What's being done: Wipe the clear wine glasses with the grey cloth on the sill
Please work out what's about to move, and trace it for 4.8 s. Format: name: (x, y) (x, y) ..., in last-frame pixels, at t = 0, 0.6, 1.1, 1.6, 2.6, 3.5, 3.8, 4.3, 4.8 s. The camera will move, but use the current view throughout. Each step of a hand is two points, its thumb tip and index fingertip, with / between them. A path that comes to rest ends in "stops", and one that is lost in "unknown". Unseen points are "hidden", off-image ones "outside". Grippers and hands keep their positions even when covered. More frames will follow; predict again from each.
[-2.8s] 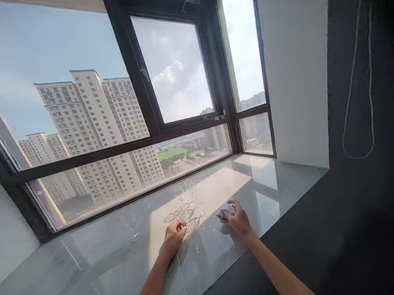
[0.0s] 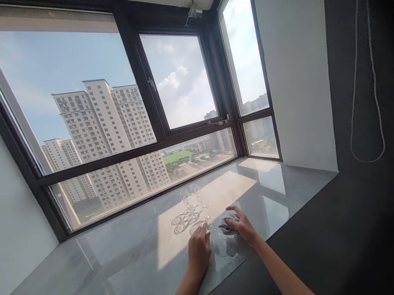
grey cloth: (228, 225) (230, 218) (229, 217) (226, 222) (229, 215) stops
clear wine glass: (216, 230) (219, 228) (218, 225) (217, 228) (197, 214) (204, 213) stops
left hand: (206, 231)/(208, 221) (208, 236)/(213, 232) (209, 231)/(210, 237) (208, 229)/(210, 233) (200, 221)/(196, 220) (210, 259)/(203, 270) (209, 255)/(203, 265) (205, 242)/(200, 251) (202, 224)/(196, 219)

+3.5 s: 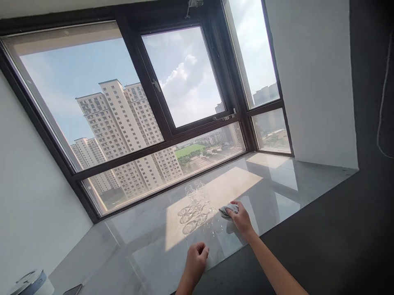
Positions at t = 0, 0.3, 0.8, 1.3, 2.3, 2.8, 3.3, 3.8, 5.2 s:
clear wine glass: (204, 208) (204, 208) (204, 208) (203, 208) (150, 215) stops
clear wine glass: hidden hidden hidden hidden hidden (193, 208) (195, 208) (150, 220) (150, 225)
clear wine glass: hidden hidden hidden hidden (207, 211) (207, 211) (207, 211) (207, 211) (162, 228)
left hand: (208, 248)/(202, 256) (207, 244)/(202, 252) (205, 233)/(200, 240) (204, 217)/(199, 213) (156, 222)/(154, 225) (189, 217)/(186, 214) (199, 221)/(197, 222) (158, 231)/(157, 234) (170, 239)/(170, 244)

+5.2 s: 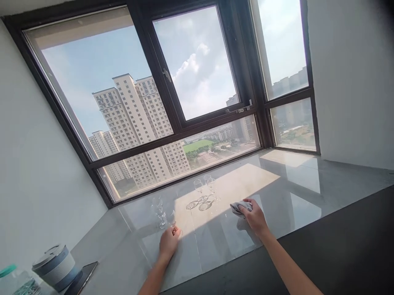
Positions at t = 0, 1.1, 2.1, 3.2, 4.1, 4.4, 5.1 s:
clear wine glass: (171, 219) (158, 226) stops
clear wine glass: (209, 194) (210, 194) (211, 207) (172, 202) stops
clear wine glass: (198, 186) (198, 186) (198, 186) (199, 188) (175, 205) (171, 207) (171, 210)
left hand: (178, 230)/(179, 234) (215, 209)/(209, 200) (216, 221)/(215, 223) (206, 199)/(199, 194) (180, 217)/(182, 218) (177, 217)/(175, 215) (175, 216)/(166, 216)

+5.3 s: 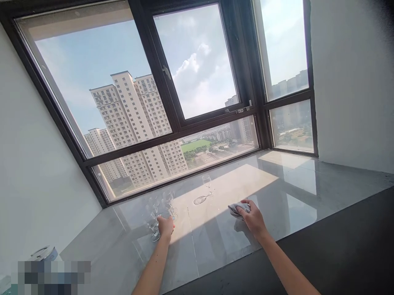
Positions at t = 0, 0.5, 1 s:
left hand: (170, 218)/(162, 217) (207, 205)/(204, 199) (212, 196)/(212, 197)

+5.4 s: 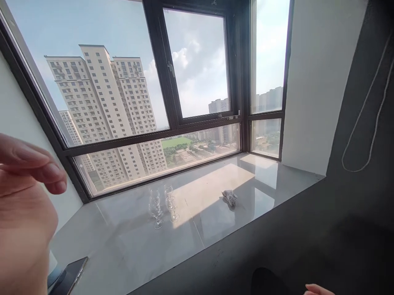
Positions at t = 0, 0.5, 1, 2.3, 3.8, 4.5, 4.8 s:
grey cloth: (230, 198) (230, 198) (230, 198) (226, 197) (210, 192) (218, 192) (216, 191)
clear wine glass: (172, 206) (172, 206) (172, 206) (187, 201) (206, 190) (213, 193) (212, 193)

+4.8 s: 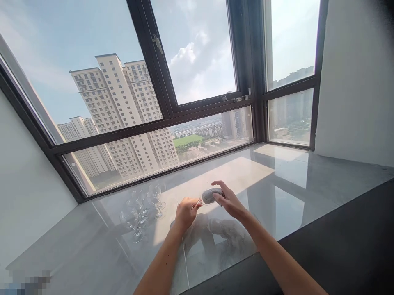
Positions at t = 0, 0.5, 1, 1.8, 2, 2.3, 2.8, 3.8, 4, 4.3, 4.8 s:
grey cloth: (212, 196) (215, 195) (218, 193) (218, 201) (221, 200) (223, 199) (221, 201) (216, 207) (209, 209) (199, 209) (205, 188)
clear wine glass: (135, 226) (135, 226) (135, 226) (135, 226) (135, 226) (135, 226) (135, 226) (193, 202) (191, 205) (194, 206) (202, 195)
clear wine glass: (206, 197) (209, 200) (186, 190) (201, 180) (211, 172) stops
left hand: (203, 204)/(202, 212) (205, 206)/(206, 212) (195, 197)/(195, 201) (205, 190)/(206, 189) (214, 184)/(215, 183) (213, 182)/(211, 182) (145, 225)/(131, 218) (194, 201)/(196, 204) (193, 202)/(194, 207) (194, 205)/(197, 210) (199, 205)/(202, 203)
right hand: (216, 195)/(212, 187) (216, 191)/(215, 183) (226, 193)/(219, 186) (226, 200)/(220, 188) (230, 202)/(225, 185) (228, 203)/(228, 184) (230, 206)/(224, 188) (223, 209)/(219, 191) (219, 212)/(208, 196) (206, 206)/(193, 198) (212, 189)/(205, 177)

